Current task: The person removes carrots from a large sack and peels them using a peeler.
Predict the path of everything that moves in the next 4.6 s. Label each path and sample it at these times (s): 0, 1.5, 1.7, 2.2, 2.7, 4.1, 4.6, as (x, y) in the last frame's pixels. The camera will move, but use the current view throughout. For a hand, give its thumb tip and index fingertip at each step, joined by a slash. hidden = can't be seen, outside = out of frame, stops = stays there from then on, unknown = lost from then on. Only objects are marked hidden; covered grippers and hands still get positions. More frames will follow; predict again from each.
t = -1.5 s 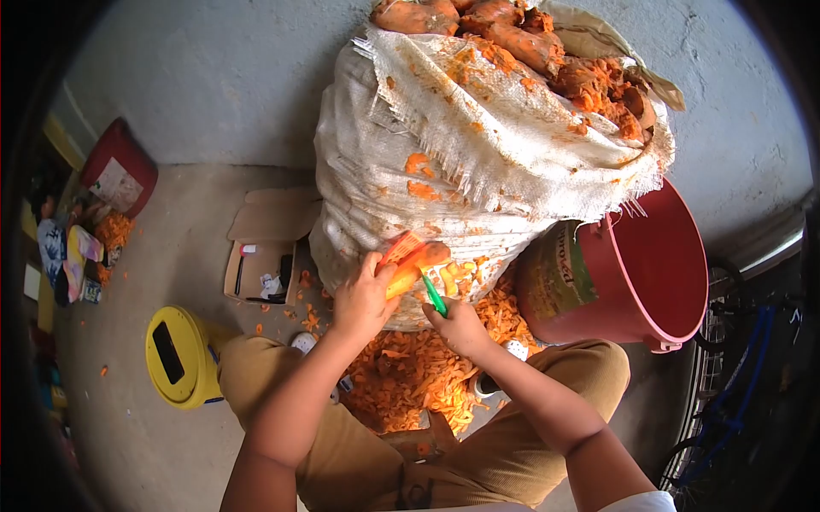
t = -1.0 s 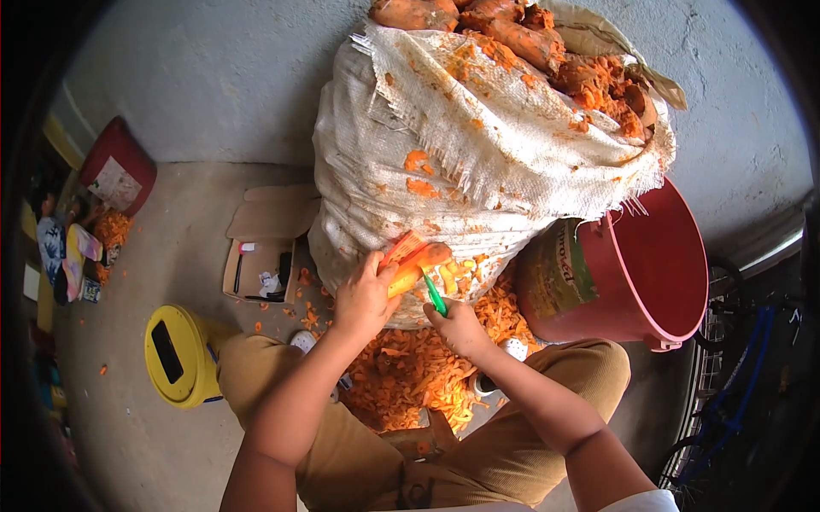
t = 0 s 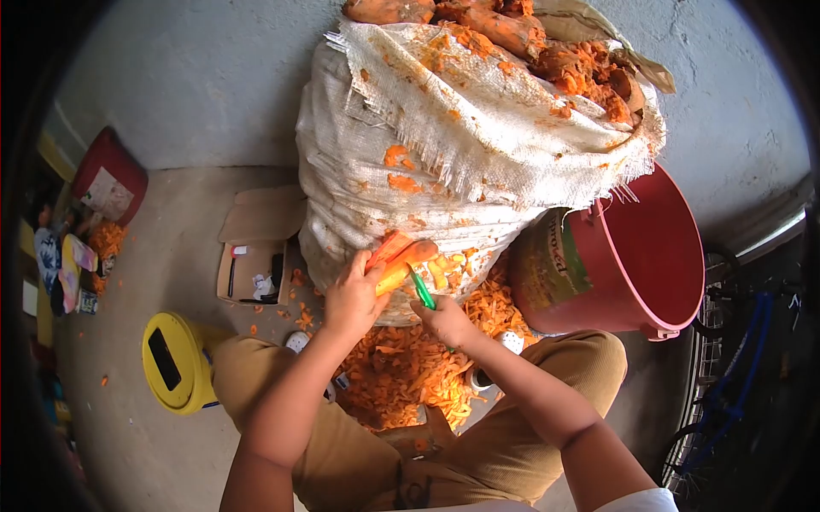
partly peeled carrot: (397, 269) (401, 268) (401, 268) (393, 269) (393, 274) (424, 333) (383, 281)
green utility knife: (423, 291) (426, 291) (427, 293) (427, 293) (424, 299) (427, 293) (454, 269)
orange plastic peeler: (388, 248) (391, 248) (392, 247) (384, 248) (391, 301) (410, 295) (393, 302)
left hand: (384, 296)/(382, 265) (399, 294)/(389, 268) (392, 298)/(390, 274) (393, 308)/(389, 284) (382, 314)/(388, 286) (395, 362)/(423, 313) (376, 329)/(381, 303)
right hand: (412, 302)/(423, 322) (420, 304)/(431, 316) (425, 308)/(432, 314) (429, 308)/(433, 308) (428, 312)/(432, 310) (427, 312)/(427, 301) (442, 278)/(451, 291)

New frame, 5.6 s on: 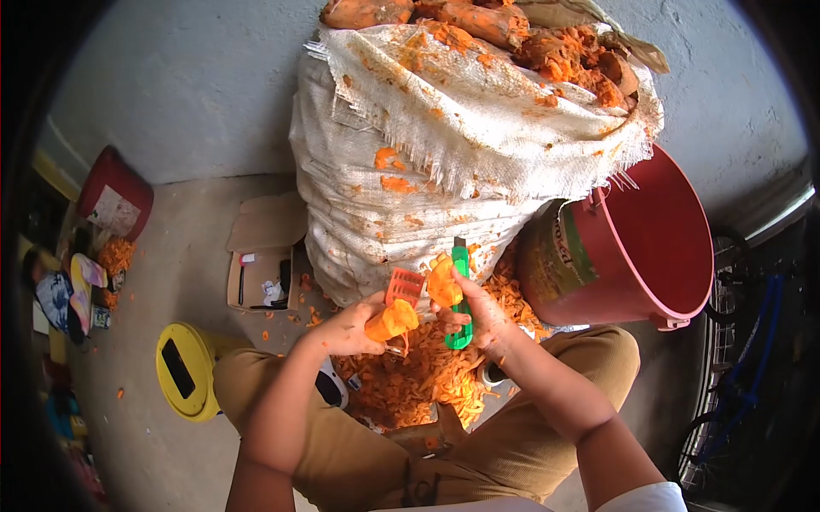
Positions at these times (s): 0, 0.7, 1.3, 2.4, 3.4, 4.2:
partly peeled carrot: (391, 321) (376, 318) (364, 311) (407, 330) (418, 324) (414, 326)
green utility knife: (459, 294) (482, 297) (481, 308) (475, 355) stops
orange plastic peeler: (404, 292) (388, 282) (369, 275) (442, 281) (468, 252) (451, 267)
cut-off carrot end: (443, 283) (452, 300) (454, 307) hidden hidden hidden
left hand: (386, 350)/(407, 299) (372, 337)/(384, 306) (363, 332)/(373, 305) (416, 357)/(416, 315) (429, 355)/(429, 342) (424, 353)/(424, 343)
right hand: (458, 266)/(436, 288) (469, 278)/(467, 297) (468, 285)/(462, 305) (442, 273)/(438, 288) (470, 240)/(464, 248) (457, 252)/(446, 262)

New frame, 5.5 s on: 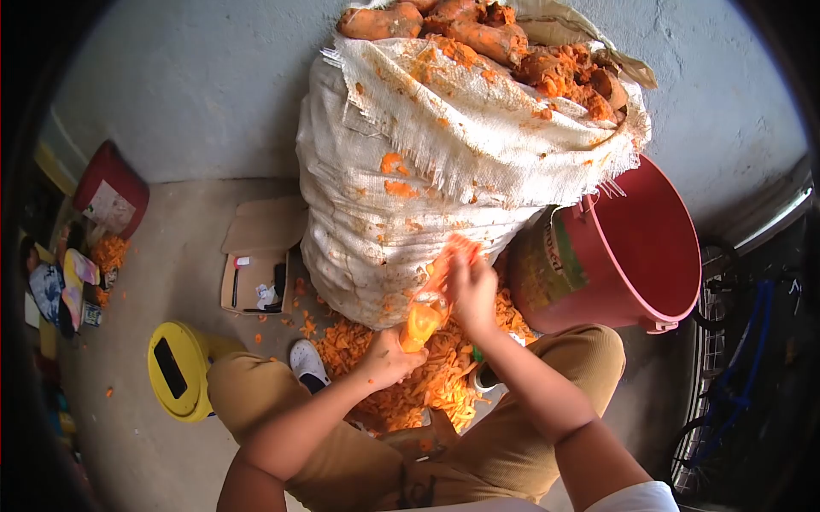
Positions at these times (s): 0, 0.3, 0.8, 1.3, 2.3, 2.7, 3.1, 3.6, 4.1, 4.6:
partly peeled carrot: (418, 326) (413, 328) (421, 318) (420, 339) (410, 345) (415, 328) (415, 328) (414, 328) (413, 335) (421, 338)
orange plastic peeler: (447, 269) (455, 265) (447, 265) (477, 252) (452, 273) (444, 271) (461, 261) (487, 247) (435, 280) (492, 243)
left hand: (426, 354)/(424, 346) (419, 357)/(420, 342) (429, 346)/(424, 337) (414, 342)/(418, 344) (427, 368)/(415, 363) (424, 351)/(419, 338) (428, 355)/(424, 330) (429, 353)/(418, 347) (430, 351)/(420, 344) (431, 364)/(419, 357)
right hand: (456, 255)/(454, 268) (464, 250)/(452, 258) (459, 249)/(450, 254) (488, 233)/(476, 237) (459, 248)/(446, 254) (455, 260)/(451, 264) (472, 242)/(460, 253) (496, 229)/(484, 233) (450, 263)/(446, 268) (506, 224)/(494, 231)

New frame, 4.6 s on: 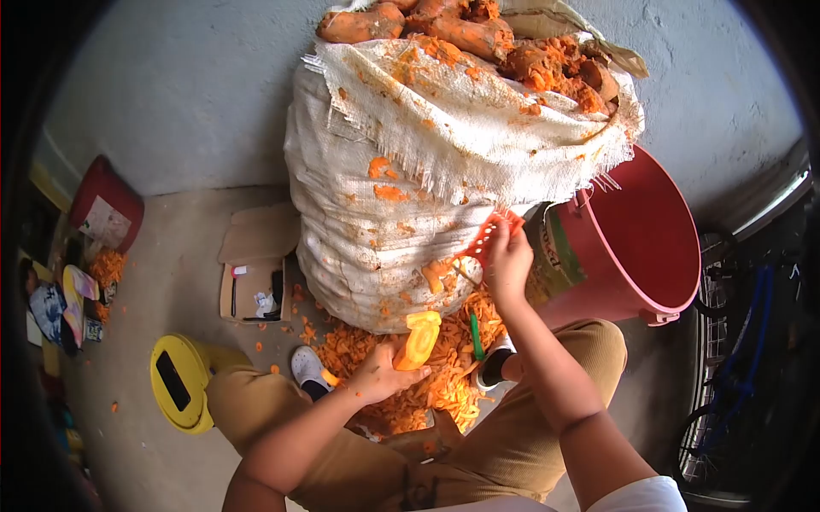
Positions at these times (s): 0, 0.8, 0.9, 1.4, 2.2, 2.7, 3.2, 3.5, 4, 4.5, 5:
partly peeled carrot: (418, 342) (415, 340) (413, 336) (419, 339) (404, 337) (404, 348) (391, 338) (389, 333) (399, 337) (397, 329) (401, 331)
orange plastic peeler: (486, 243) (486, 243) (446, 272) (440, 274) (465, 257) (475, 258) (466, 263) (461, 266) (459, 271) (453, 274) (452, 275)
left hand: (429, 368)/(417, 362) (428, 361)/(415, 357) (428, 360)/(415, 356) (431, 358)/(423, 349) (419, 345)/(417, 347) (409, 336)/(411, 353) (409, 344)/(401, 350) (404, 339)/(401, 344) (410, 336)/(408, 340) (406, 326)/(403, 335) (408, 328)/(405, 336)
right hand: (499, 223)/(487, 231) (497, 224)/(487, 235) (456, 259)/(454, 271) (452, 261)/(453, 277) (475, 239)/(471, 243) (484, 241)/(475, 245) (474, 245)/(467, 251) (468, 246)/(462, 253) (461, 253)/(457, 260) (454, 259)/(452, 265) (455, 259)/(453, 266)

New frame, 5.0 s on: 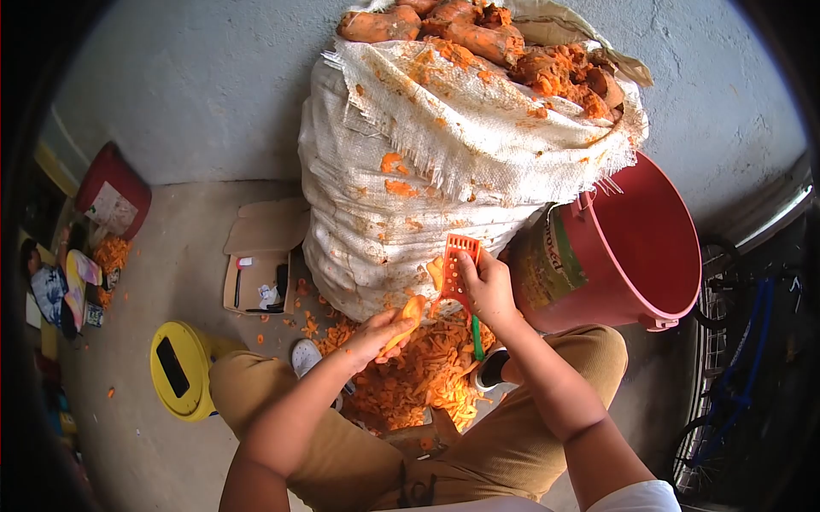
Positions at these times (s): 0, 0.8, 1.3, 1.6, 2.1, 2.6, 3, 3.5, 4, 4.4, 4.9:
partly peeled carrot: (405, 323) (602, 370) hidden hidden hidden hidden hidden hidden hidden hidden hidden
orange plastic peeler: (457, 270) (456, 295) (455, 312) (461, 320) (428, 297) (414, 268) (413, 261) (412, 271) (429, 277) (445, 294) (451, 326)
mushy unpeeled carrot: hidden hidden hidden hidden hidden (524, 62) (524, 62) (528, 61) (537, 40) outside outside
left hand: (412, 320)/(408, 328) (598, 400)/(602, 370) (596, 189)/(583, 171) (520, 19)/(515, 30) (523, 9)/(512, 5) (522, 33)/(518, 35) (524, 46)/(521, 50) (523, 58)/(522, 56) (535, 32)/(550, 32) outside outside
right hand: (460, 254)/(459, 262) (458, 286)/(464, 291) (455, 302)/(466, 307) (462, 311)/(473, 308) (441, 298)/(444, 293) (432, 265)/(428, 267) (430, 259)/(427, 264) (426, 267)/(422, 267) (448, 273)/(445, 278) (464, 292)/(461, 294) (465, 327)/(463, 323)

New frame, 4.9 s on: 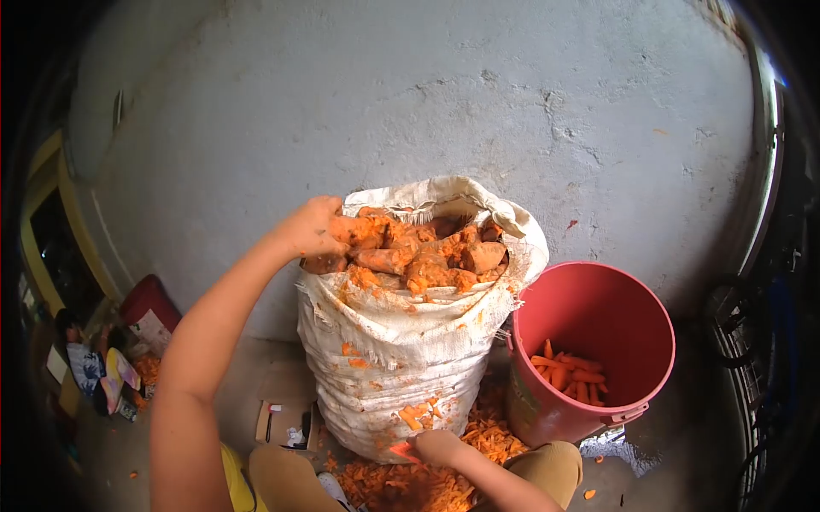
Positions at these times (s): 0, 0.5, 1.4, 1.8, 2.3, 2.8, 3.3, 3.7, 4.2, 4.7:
orange plastic peeler: (405, 451) (409, 442) (408, 441) (395, 446) (390, 416) (394, 410) (399, 412) (402, 426) (415, 436) (415, 455)
mushy unpeeled carrot: (359, 230) (347, 190) (355, 213) (358, 211) stops
thick unpeeled carrot: hidden hidden hidden hidden hidden hidden hidden (448, 215) (340, 191) (349, 440)
left hand: (342, 246)/(335, 217) (335, 201)/(345, 173) (338, 221)/(358, 194) (411, 212)/(418, 203) (452, 237)/(452, 240) (451, 235)/(444, 235) (457, 237)/(454, 238) (454, 210)/(448, 208) (299, 171)/(318, 171) (326, 419)/(350, 417)
right hand: (414, 451)/(416, 449) (416, 443)/(420, 439) (421, 438)/(422, 440) (408, 442)/(410, 443) (391, 421)/(408, 419) (394, 416)/(405, 420) (410, 415)/(417, 417) (413, 422)/(417, 426) (415, 438)/(420, 434) (418, 448)/(417, 450)

